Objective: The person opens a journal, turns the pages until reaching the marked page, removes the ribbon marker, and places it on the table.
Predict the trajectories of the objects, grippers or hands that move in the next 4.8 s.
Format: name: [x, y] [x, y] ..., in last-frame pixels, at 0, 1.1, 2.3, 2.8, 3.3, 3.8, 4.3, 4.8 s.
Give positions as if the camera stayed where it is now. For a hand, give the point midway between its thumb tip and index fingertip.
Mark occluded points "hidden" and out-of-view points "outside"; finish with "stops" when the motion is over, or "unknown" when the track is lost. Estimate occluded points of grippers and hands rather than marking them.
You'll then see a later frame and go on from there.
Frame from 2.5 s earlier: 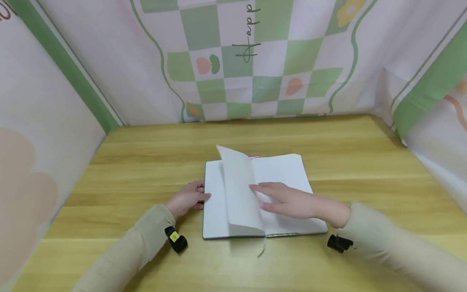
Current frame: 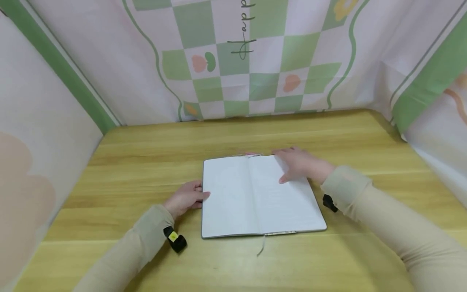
right hand: [285, 166] [287, 177] [262, 192] [255, 216] [260, 221] [273, 207] [284, 181] [289, 169]

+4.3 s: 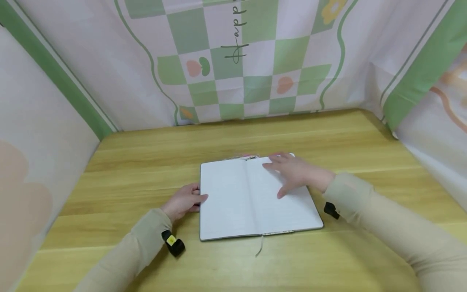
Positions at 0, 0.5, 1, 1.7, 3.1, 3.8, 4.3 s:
right hand: [280, 181] [284, 169] [285, 168] [288, 173] [268, 186] [259, 210] [274, 203]

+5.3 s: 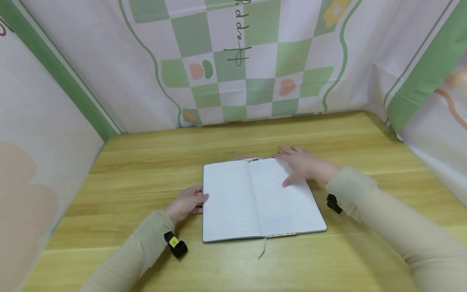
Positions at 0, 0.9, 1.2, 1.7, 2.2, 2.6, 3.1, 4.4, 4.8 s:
right hand: [287, 170] [289, 170] [288, 172] [291, 179] [292, 186] [287, 180] [269, 188] [266, 196] [277, 171]

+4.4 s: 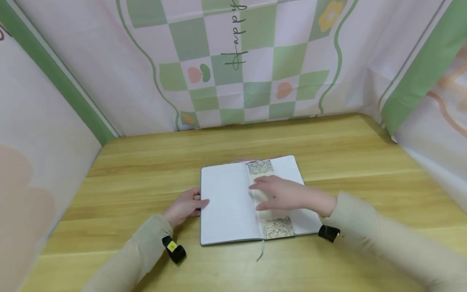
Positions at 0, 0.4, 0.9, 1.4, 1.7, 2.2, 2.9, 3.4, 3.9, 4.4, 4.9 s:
cream bookmark with patterned ends and tassel: [269, 200] [269, 200] [269, 200] [269, 199] [269, 199] [270, 198] [283, 187] [309, 167] [320, 167] [314, 171] [314, 173]
right hand: [264, 198] [274, 173] [275, 171] [277, 172] [278, 172] [277, 169] [290, 155] [316, 137] [327, 139] [319, 146] [319, 148]

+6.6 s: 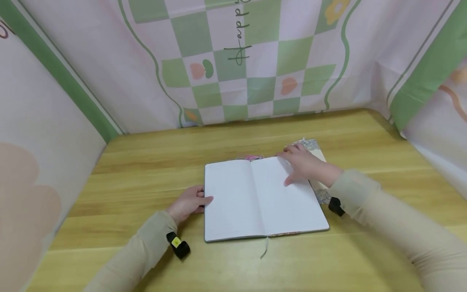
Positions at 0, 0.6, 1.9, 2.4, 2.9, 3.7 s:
right hand: [290, 168] [290, 173] [267, 191] [259, 222] [265, 221] [282, 184]

